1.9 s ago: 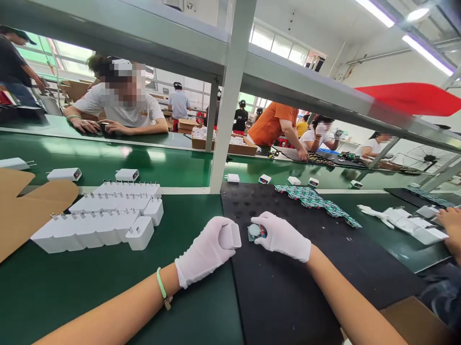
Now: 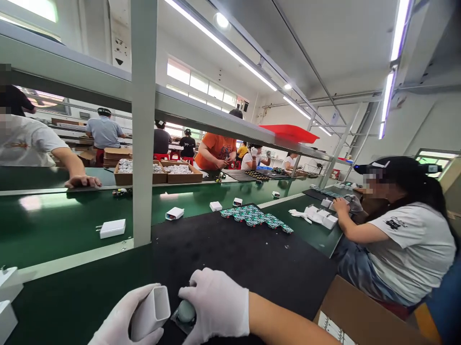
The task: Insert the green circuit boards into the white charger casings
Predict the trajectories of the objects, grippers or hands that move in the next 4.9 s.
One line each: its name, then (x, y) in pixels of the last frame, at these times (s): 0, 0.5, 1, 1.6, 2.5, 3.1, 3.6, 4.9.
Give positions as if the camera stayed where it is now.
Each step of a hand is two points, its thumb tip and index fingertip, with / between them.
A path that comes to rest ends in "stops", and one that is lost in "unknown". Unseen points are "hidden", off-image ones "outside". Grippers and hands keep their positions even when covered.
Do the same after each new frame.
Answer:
white charger casing: hidden (148, 317) (159, 319) (156, 326) (160, 323) (162, 319) (161, 312) (161, 319)
green circuit board with gray pad: (186, 314) (183, 303) (188, 302) (185, 312) (182, 308) (181, 306) (184, 284) (184, 306)
right hand: outside/(185, 305) (176, 329)/(172, 292) (198, 309)/(177, 291) (191, 319)/(172, 288) (181, 281)/(155, 298) (179, 292)/(165, 297) (191, 277)/(187, 268) (180, 327)/(187, 291)

